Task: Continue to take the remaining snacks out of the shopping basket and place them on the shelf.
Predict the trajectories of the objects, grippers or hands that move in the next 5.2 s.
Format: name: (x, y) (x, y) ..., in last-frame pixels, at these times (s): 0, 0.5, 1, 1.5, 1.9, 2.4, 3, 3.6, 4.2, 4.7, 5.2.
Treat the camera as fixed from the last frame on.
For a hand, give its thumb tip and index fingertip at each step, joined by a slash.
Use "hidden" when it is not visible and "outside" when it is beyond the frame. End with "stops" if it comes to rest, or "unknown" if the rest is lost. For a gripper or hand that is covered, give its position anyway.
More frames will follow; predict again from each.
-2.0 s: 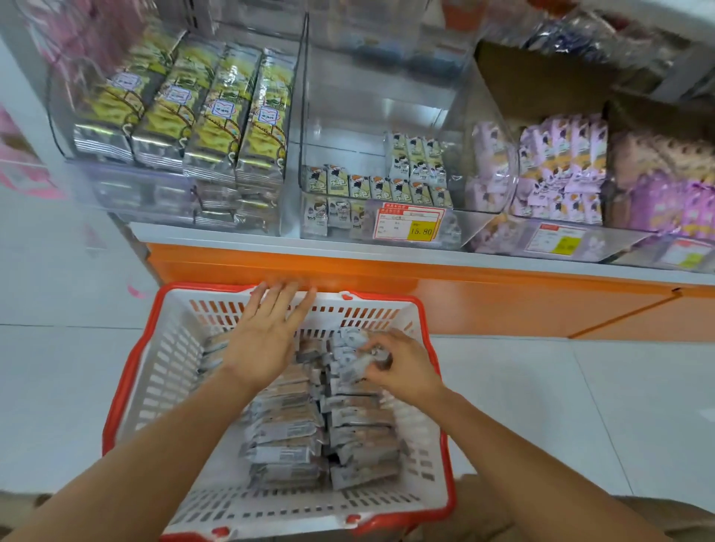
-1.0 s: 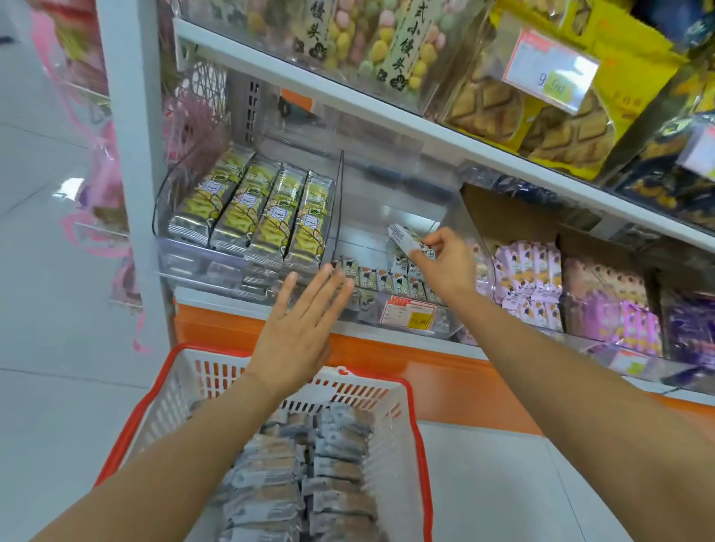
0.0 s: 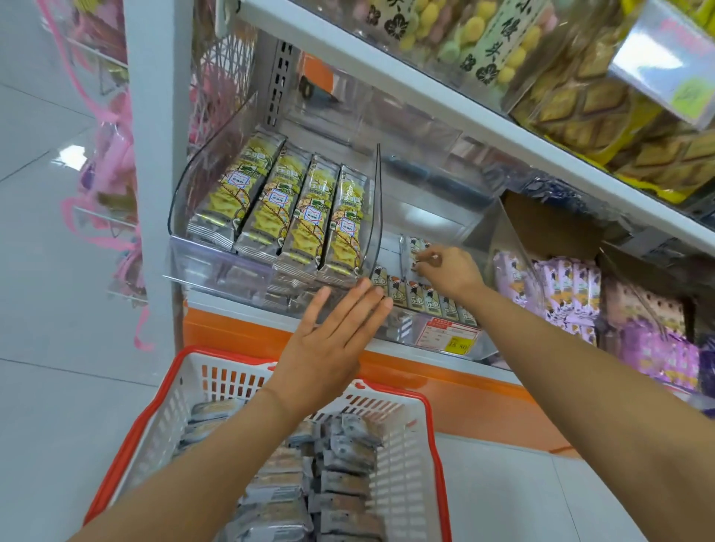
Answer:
small white-green snack packet: hidden hidden hidden (331, 501) (356, 446) (464, 246) (407, 243) (402, 251) stops
left hand: (347, 340)/(380, 293) (339, 397)/(372, 333) (284, 427)/(301, 371) (265, 428)/(288, 370) (284, 424)/(304, 367) (330, 348)/(369, 292) (332, 333)/(366, 289) (328, 334)/(364, 288) (309, 410)/(337, 354) (275, 418)/(285, 371) (259, 419)/(286, 370)
right hand: (420, 263)/(418, 258) (438, 307)/(429, 295) (335, 487)/(335, 464) (340, 522)/(331, 489) (365, 462)/(356, 424) (476, 263)/(499, 268) (395, 244)/(403, 243) (400, 264)/(406, 250) (399, 379)/(392, 369) (307, 476)/(302, 457) (288, 496)/(293, 468)

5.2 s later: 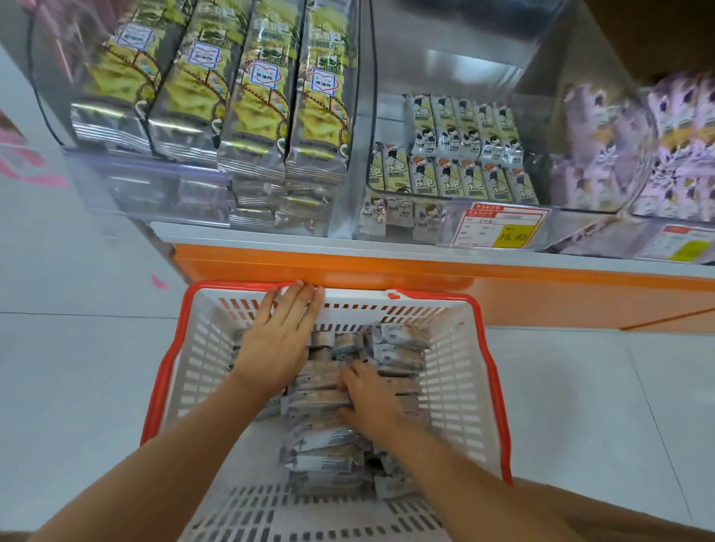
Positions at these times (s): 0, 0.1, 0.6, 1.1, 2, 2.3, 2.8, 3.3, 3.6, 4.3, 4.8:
small white-green snack packet: (322, 372) (323, 374) (362, 346) (401, 319) (407, 96) (409, 103) (407, 113) (405, 117) (398, 121) stops
left hand: (292, 343)/(310, 292) (292, 344)/(309, 292) (356, 340)/(364, 323) (384, 327)/(403, 322) (320, 243)/(350, 171) (325, 239)/(353, 172) (324, 239)/(354, 170) (322, 240)/(356, 170) (330, 254)/(360, 181) (329, 339)/(349, 289) (278, 350)/(296, 296)
right hand: (338, 405)/(339, 381) (338, 403)/(340, 383) (373, 323)/(381, 297) (406, 362)/(426, 322) (404, 104)/(416, 87) (389, 115)/(400, 101) (397, 132)/(411, 133) (409, 132)/(401, 111) (420, 118)/(416, 94) (409, 306)/(396, 290) (353, 386)/(349, 363)

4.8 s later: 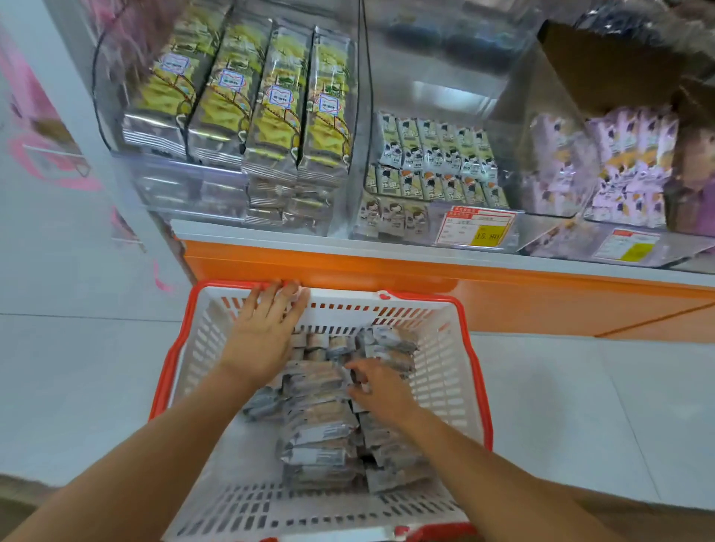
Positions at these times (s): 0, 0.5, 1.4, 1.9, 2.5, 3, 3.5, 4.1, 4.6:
small white-green snack packet: (316, 380) (313, 384) (394, 311) (459, 226) (392, 116) (391, 126) (392, 130) (375, 135) (375, 135)
left hand: (276, 346)/(295, 294) (282, 345)/(299, 293) (377, 304)/(387, 304) (349, 258)/(365, 219) (309, 221)/(337, 157) (307, 216)/(340, 158) (313, 229)/(340, 158) (339, 301)/(357, 262) (296, 335)/(300, 281)
right hand: (347, 381)/(343, 361) (334, 390)/(336, 370) (396, 339)/(417, 295) (452, 270)/(472, 234) (379, 126)/(388, 111) (380, 138)/(369, 142) (398, 136)/(392, 124) (433, 244)/(415, 235) (349, 400)/(344, 386)

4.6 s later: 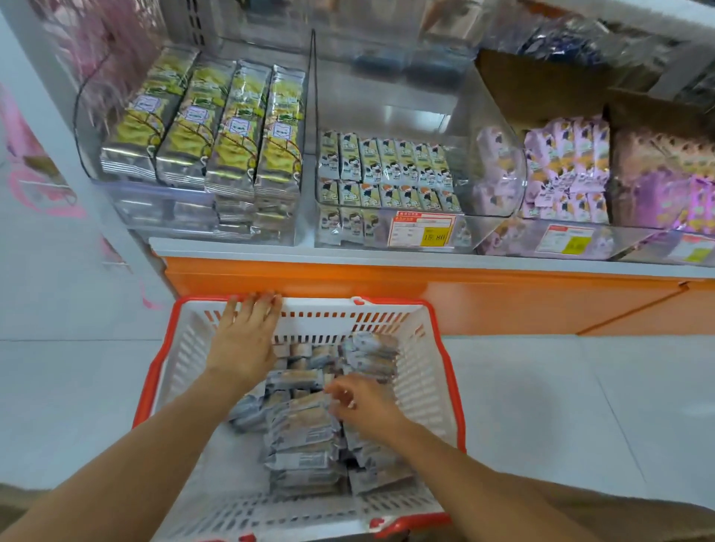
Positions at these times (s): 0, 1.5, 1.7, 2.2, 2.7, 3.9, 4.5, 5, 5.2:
small white-green snack packet: (304, 403) (365, 299) (383, 297) (449, 166) (444, 149) hidden (447, 156) stops
left hand: (276, 342)/(276, 291) (355, 310)/(371, 302) (372, 301)/(388, 294) (324, 251)/(342, 187) (317, 236)/(341, 186) (329, 264)/(350, 206) (304, 332)/(309, 282) (274, 347)/(284, 303) (273, 348)/(286, 301)
right hand: (327, 401)/(323, 389) (373, 340)/(386, 310) (390, 331)/(401, 302) (460, 176)/(468, 159) (449, 151)/(454, 158) (411, 159)/(406, 146) (360, 359)/(355, 347) (314, 413)/(311, 396) (316, 420)/(314, 401)

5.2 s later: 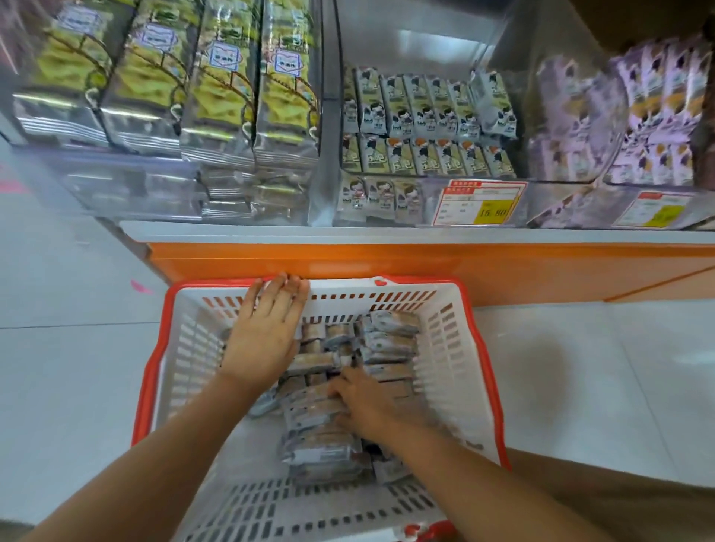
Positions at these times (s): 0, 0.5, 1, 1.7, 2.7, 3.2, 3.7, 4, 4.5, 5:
small white-green snack packet: (313, 397) (355, 371) (395, 327) (533, 120) (472, 93) stops
small white-green snack packet: hidden hidden (319, 394) (319, 394) (319, 394) (319, 394) (319, 394) (319, 394) (314, 397) (343, 380)
left hand: (284, 337)/(296, 284) (319, 350)/(330, 324) (381, 323)/(391, 320) (358, 256)/(389, 177) (341, 237)/(381, 164) (346, 264)/(385, 168) (305, 341)/(327, 283) (287, 348)/(296, 288) (279, 339)/(296, 289) (290, 346)/(301, 293)
right hand: (335, 410)/(331, 389) (360, 368)/(357, 351) (408, 341)/(431, 287) (540, 169)/(556, 127) (466, 112)/(471, 113) (476, 119)/(465, 100) (398, 321)/(390, 309) (359, 377)/(355, 363) (337, 398)/(332, 371) (350, 374)/(350, 355)

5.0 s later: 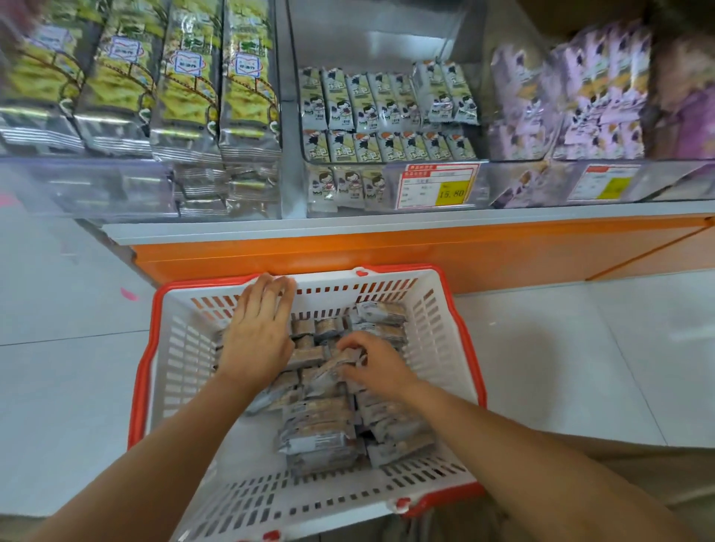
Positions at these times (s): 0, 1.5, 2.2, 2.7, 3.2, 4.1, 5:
small white-green snack packet: (332, 370) (430, 85) (408, 87) (410, 94) stops
small white-green snack packet: (306, 356) (306, 356) (306, 356) (306, 356) (306, 356) (297, 358) (327, 336)
left hand: (278, 340)/(285, 289) (307, 240)/(342, 158) (315, 217)/(348, 159) (307, 239)/(342, 159) (288, 310)/(305, 252) (256, 337)/(271, 280) (296, 333)/(302, 301)
right hand: (339, 364)/(338, 346) (443, 92)/(450, 77) (409, 97)/(417, 99) (417, 94)/(415, 71) (366, 285)/(360, 266) (311, 362)/(307, 341) (334, 331)/(335, 305)

